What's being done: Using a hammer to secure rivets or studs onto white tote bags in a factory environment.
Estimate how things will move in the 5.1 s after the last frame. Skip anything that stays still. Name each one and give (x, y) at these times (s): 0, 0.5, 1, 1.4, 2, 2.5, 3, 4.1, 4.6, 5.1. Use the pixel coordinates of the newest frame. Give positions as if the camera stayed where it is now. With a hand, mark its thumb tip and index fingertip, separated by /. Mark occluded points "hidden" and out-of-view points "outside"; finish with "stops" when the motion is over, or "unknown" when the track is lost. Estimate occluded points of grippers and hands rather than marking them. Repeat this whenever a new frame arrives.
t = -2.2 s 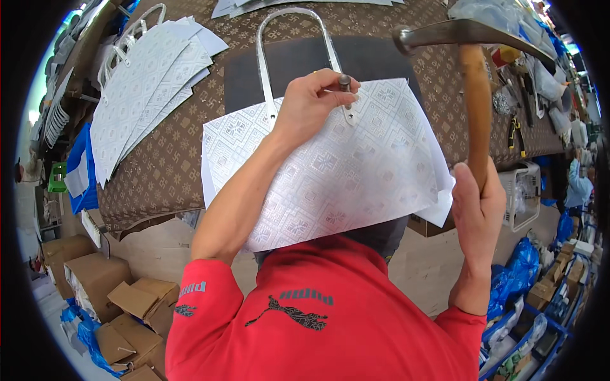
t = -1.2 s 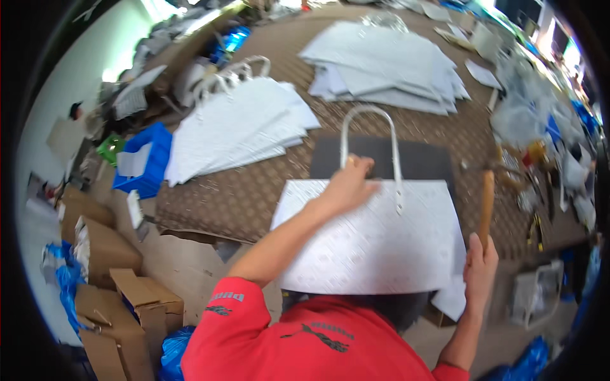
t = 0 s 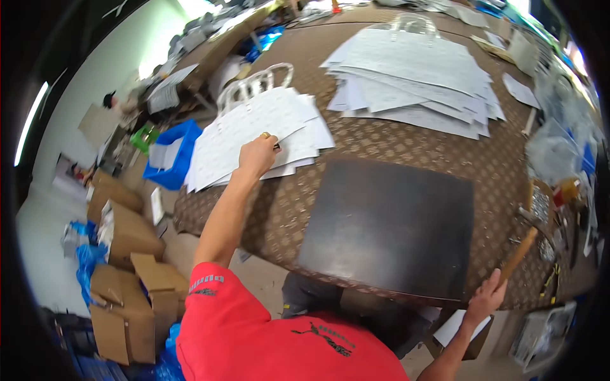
wooden-handled hammer: (518, 255) (516, 247) (518, 246) (515, 271) (429, 220) (411, 211) (468, 207) (541, 232) (486, 233) (563, 266)
metal rivet punch: (276, 147) (232, 133) (359, 288) (333, 184) (346, 190) (344, 194) (346, 205) (407, 191) (407, 200) (407, 208)
white patterned tote bag panel: (248, 133) (238, 119) (371, 242) (374, 251) stops
left hand: (277, 148)/(276, 144) (229, 136)/(228, 132) (352, 288)/(363, 275) (334, 190)/(336, 181) (349, 195)/(351, 186) (348, 200)/(351, 192) (347, 213)/(351, 205) (409, 197)/(412, 190) (409, 206)/(414, 198) (408, 215)/(412, 208)
right hand: (499, 271)/(492, 276) (499, 264)/(491, 273) (499, 264)/(492, 274) (484, 300)/(476, 310) (418, 277)/(421, 281) (397, 266)/(406, 278) (411, 280)/(416, 291) (495, 282)/(490, 287) (459, 287)/(459, 295) (475, 292)/(474, 295)

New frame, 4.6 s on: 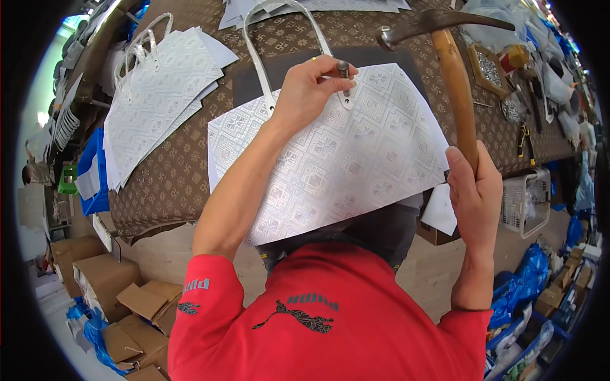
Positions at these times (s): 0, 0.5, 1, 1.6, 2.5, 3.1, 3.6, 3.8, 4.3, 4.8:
wooden-handled hammer: (457, 86) (565, 108) (477, 99) (481, 111) (491, 110) (489, 112) (499, 113) (489, 105) (477, 133) (470, 139)
metal rivet punch: (344, 77) (347, 88) (295, 70) hidden hidden hidden (253, 133) (256, 113) (260, 115) (263, 118)
white patterned tote bag panel: (329, 152) (329, 152) (332, 147) outside outside stops
white patterned tote bag panel: (157, 100) (157, 100) (157, 100) (157, 100) (153, 101) (246, 63) (327, 179) (327, 179) (325, 184) (327, 173)
left hand: (349, 83)/(352, 74) (351, 95)/(353, 86) (310, 78)/(293, 57) unknown
right hand: (449, 153)/(451, 164) (477, 150)/(473, 156) (468, 142)/(466, 158) (471, 129)/(465, 138) (477, 125)/(472, 138) (476, 126)/(470, 136) (488, 139)/(482, 152) (477, 149)/(469, 165) (469, 164)/(465, 179) (466, 165)/(462, 179)

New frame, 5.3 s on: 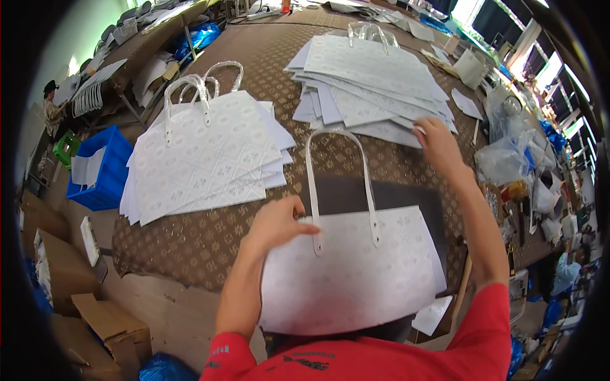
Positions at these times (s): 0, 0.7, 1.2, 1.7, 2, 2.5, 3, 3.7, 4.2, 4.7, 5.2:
metal rivet punch: (315, 226) (310, 226) (306, 225) (335, 202) (371, 173) (393, 206) (369, 217) (219, 232) (242, 227) (295, 272) (282, 253)
white patterned tote bag panel: (372, 69) (356, 60) (436, 25) (467, 68) (452, 121) (511, 168) (469, 165) (387, 33) (377, 77) stops
small silver rivet: hidden hidden hidden hidden (388, 125) (412, 156) (324, 183) (244, 207) (275, 206) (334, 257) hidden
left hand: (316, 230)/(296, 214) (324, 234)/(304, 223) (322, 234)/(301, 223) (313, 183)/(310, 174) (376, 150)/(376, 127) (398, 172)/(404, 155) (393, 196)/(386, 184) (234, 210)/(247, 203) (267, 213)/(278, 210) (324, 265)/(336, 259) (292, 258)/(281, 238)
right hand: (417, 131)/(419, 125) (369, 69)/(370, 67) (459, 29)/(462, 31) (528, 62)/(522, 62) (551, 92)/(531, 86) unknown

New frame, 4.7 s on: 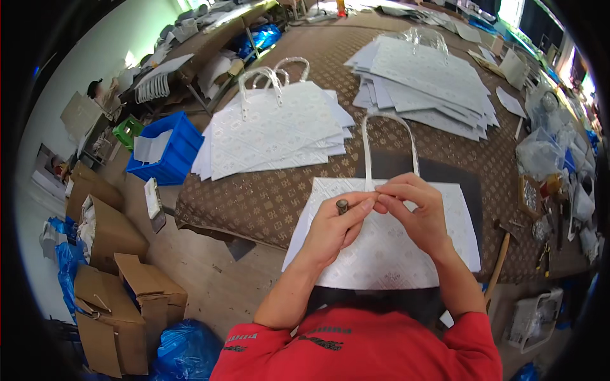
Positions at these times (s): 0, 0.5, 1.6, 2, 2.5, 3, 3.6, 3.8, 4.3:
wooden-handled hammer: (498, 262) (498, 262) (498, 262) (502, 259) (524, 226) (471, 171) (443, 201) (486, 181) (499, 190)
metal rivet punch: (342, 207) (334, 206) (327, 187) (362, 171) (366, 173) (367, 175) (367, 187) (368, 188) (391, 179)
left hand: (366, 200)/(378, 201) (341, 211)/(335, 192) (334, 197)/(335, 188) (365, 173)/(367, 164) (368, 177)/(371, 169) (371, 180)/(372, 174) (369, 192)/(371, 187) (370, 193)/(371, 188) (394, 184)/(394, 181)
right hand: (383, 199)/(381, 189) (385, 191)/(382, 192) (443, 189)/(447, 191) (499, 277)/(491, 281) (496, 255)/(491, 255) (444, 215)/(445, 215) (443, 251)/(445, 260) (467, 249)/(465, 255) (479, 243)/(478, 248)

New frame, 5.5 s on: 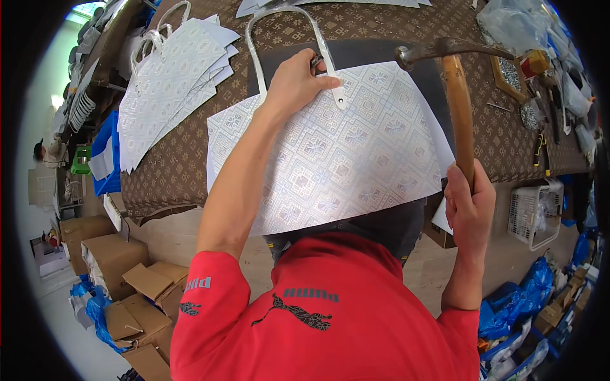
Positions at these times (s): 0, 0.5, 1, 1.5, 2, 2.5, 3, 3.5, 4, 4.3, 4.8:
wooden-handled hammer: (458, 107) (458, 125) (456, 134) (449, 122) (574, 100) (440, 87) (441, 97) (452, 106) (456, 113) (456, 97) (427, 86)
metal rivet punch: (315, 63) (324, 63) (333, 62) (334, 65) (335, 66) (334, 80) (325, 76) (311, 64) (338, 81) (338, 81) (333, 79)
left hand: (339, 84)/(317, 75) (330, 68)/(317, 67) (339, 66)/(340, 55) (340, 69)/(341, 59) (341, 73)/(342, 63) (340, 82)/(342, 72) (342, 90)/(325, 80) (329, 76)/(322, 69) (345, 84)/(346, 71) (346, 88)/(346, 76) (342, 81)/(343, 71)
right hand: (454, 165)/(450, 174) (446, 180)/(445, 187) (443, 198)/(443, 203) (440, 185)/(439, 192) (505, 130)/(480, 133) (449, 156)/(448, 173) (445, 164)/(444, 180) (450, 173)/(446, 182) (452, 182)/(448, 187) (455, 172)/(453, 178) (438, 149)/(441, 164)

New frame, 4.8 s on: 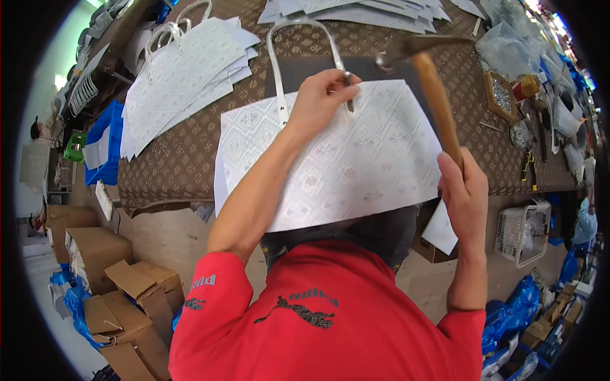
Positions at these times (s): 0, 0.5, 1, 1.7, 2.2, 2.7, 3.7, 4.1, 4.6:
wooden-handled hammer: (437, 100) (483, 131) (486, 139) (492, 133) (495, 137) (516, 135) (348, 80) (425, 79) (408, 97)
metal rivet punch: (349, 91) (301, 97) outside (198, 95) (227, 89) (276, 82) (301, 84) (270, 67) (302, 95)
white patterned tote bag panel: (331, 157) (339, 162) outside outside outside outside hidden hidden hidden
white patterned tote bag panel: (176, 79) (176, 79) (176, 79) (176, 75) (323, 77) (343, 150) stops
left hand: (357, 94)/(358, 86) (313, 120)/(300, 89) outside (193, 94)/(191, 87) (340, 137)/(353, 117) (283, 85)/(283, 76) (305, 88)/(306, 77) (278, 68)/(279, 59) (306, 98)/(308, 89)
right hand: (439, 157)/(441, 171) (470, 158)/(464, 169) (471, 162)/(465, 168) (480, 154)/(473, 167) (481, 153)/(476, 165) (499, 164)/(489, 175) (382, 121)/(389, 131) (425, 150)/(425, 162) (412, 161)/(413, 171)

